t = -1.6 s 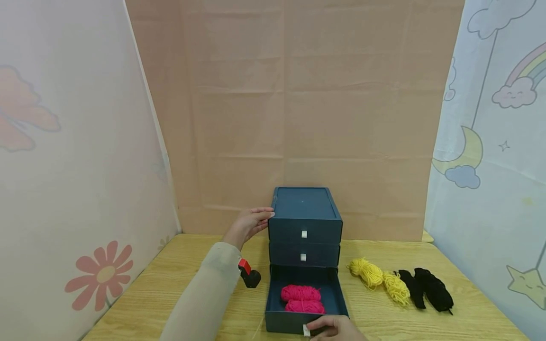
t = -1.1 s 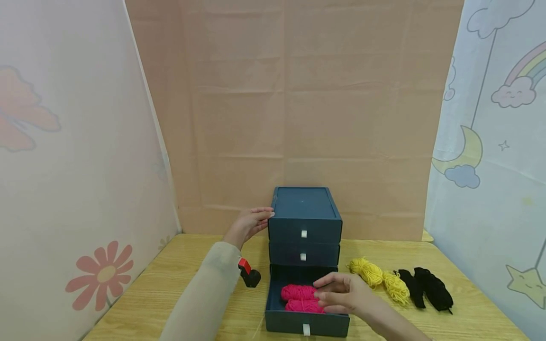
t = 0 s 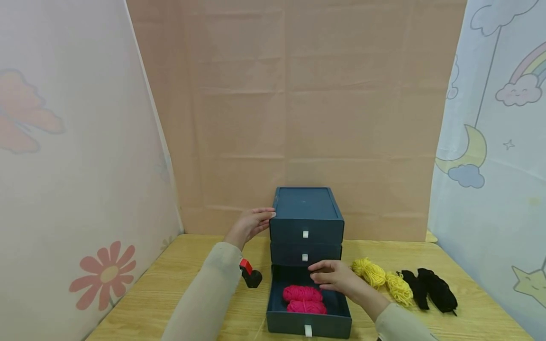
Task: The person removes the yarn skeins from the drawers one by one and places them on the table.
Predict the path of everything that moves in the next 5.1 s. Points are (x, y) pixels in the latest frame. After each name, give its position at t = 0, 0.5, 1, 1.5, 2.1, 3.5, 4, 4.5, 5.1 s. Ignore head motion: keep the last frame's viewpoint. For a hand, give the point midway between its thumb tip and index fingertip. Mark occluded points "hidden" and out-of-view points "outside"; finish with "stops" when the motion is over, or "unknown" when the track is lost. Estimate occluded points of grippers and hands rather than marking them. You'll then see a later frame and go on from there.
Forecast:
smaller pink yarn skein: (303, 294) (303, 294) (302, 294) (303, 294) (305, 286) (365, 275) hidden hidden (379, 307)
right hand: (315, 277) (310, 287) (306, 296) (307, 298) (310, 288) (373, 276) unknown

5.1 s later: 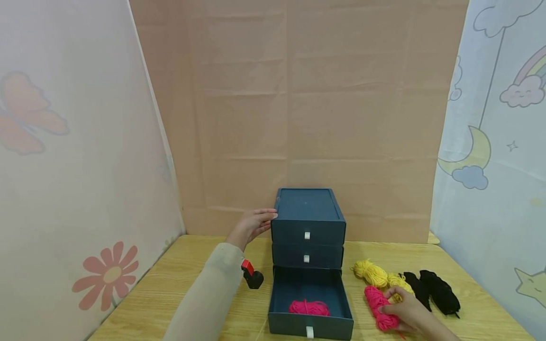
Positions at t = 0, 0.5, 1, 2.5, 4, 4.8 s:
right hand: (388, 310) (388, 309) (389, 308) (343, 263) (311, 312) (314, 314)

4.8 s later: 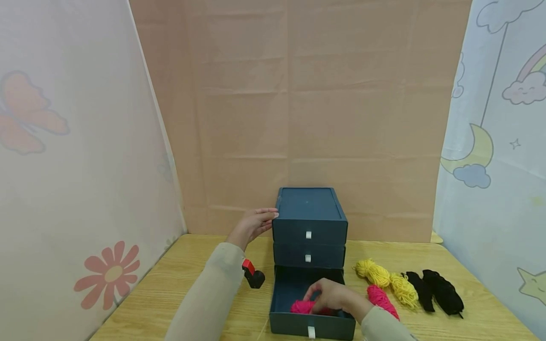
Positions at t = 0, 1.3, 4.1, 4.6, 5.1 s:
larger pink yarn skein: (311, 308) (350, 260) hidden (408, 314) (408, 314)
right hand: (314, 314) (357, 257) unknown

